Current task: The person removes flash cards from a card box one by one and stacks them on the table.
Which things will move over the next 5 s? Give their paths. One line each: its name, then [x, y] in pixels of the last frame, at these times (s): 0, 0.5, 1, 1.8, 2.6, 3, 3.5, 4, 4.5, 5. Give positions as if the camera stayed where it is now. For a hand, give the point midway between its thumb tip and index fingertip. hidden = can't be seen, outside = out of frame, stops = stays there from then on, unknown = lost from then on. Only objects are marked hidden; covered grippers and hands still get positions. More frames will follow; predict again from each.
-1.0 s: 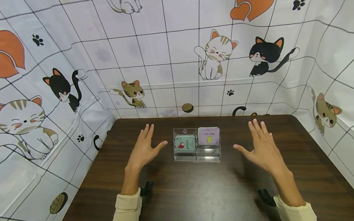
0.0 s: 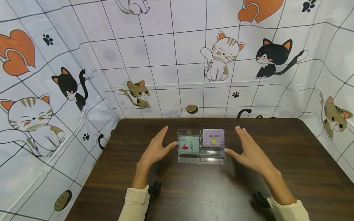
purple apron flash card: [213, 138] [213, 138] [213, 138] [213, 138] [215, 135] [218, 131] [227, 129] [235, 131] [246, 146] [249, 158]
left hand: [174, 134] [178, 135] [181, 138] stops
right hand: [232, 138] [225, 135] [223, 134] [223, 133] [226, 132] [230, 130] [239, 128] [247, 131] [255, 143] [257, 152]

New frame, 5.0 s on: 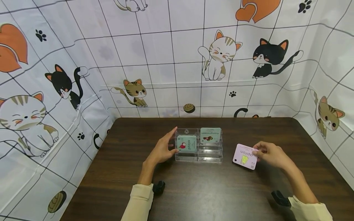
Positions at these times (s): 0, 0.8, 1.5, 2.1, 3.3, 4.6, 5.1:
right hand: [254, 151] [252, 154] [252, 154] [250, 152] [237, 142] [221, 131] [219, 132]

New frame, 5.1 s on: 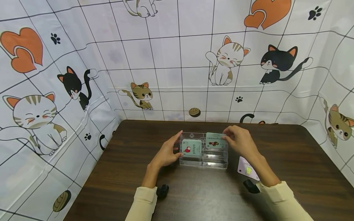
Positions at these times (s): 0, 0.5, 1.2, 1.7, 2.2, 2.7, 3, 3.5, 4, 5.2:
green mangosteen flash card: [216, 141] [217, 138] [220, 136] [223, 135] [229, 136] [233, 136] [236, 138] [243, 144] [245, 148] [253, 162]
right hand: [225, 136] [227, 134] [230, 131] [234, 130] [240, 130] [244, 131] [247, 133] [253, 140] [256, 146] [264, 158]

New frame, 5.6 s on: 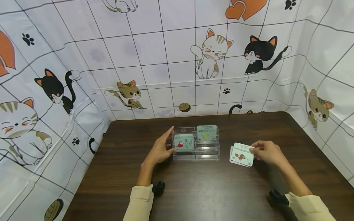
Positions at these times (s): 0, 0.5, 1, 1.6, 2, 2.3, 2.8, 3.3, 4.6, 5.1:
green cantaloupe flash card: [207, 133] [207, 133] [207, 133] [207, 133] [207, 133] [207, 133] [207, 133] [206, 134] [209, 130] [212, 127]
right hand: [252, 149] [251, 150] [246, 147] [235, 138] [228, 132] [223, 129] [218, 127] [216, 129] [221, 126] [224, 124]

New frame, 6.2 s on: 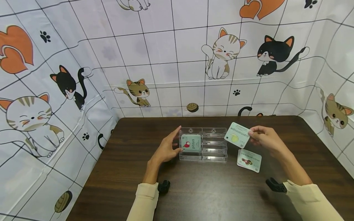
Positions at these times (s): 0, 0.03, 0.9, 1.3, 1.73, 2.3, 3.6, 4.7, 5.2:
green cantaloupe flash card: [237, 135] [238, 136] [248, 148] [249, 156] [248, 159] [248, 160] [244, 160] stops
right hand: [249, 133] [249, 133] [260, 145] [262, 151] [260, 153] [260, 154] [241, 139] [213, 136] [203, 138]

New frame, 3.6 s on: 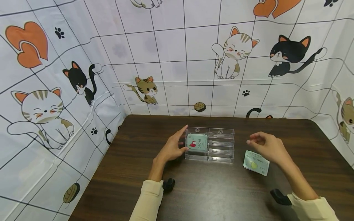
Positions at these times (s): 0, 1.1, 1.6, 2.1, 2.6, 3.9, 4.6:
green pitaya flash card: [197, 143] [197, 143] [197, 143] [197, 143] [197, 141] [204, 136] [216, 133]
right hand: [249, 141] [220, 137] [210, 138] [206, 138] [207, 137] [215, 135] [227, 133]

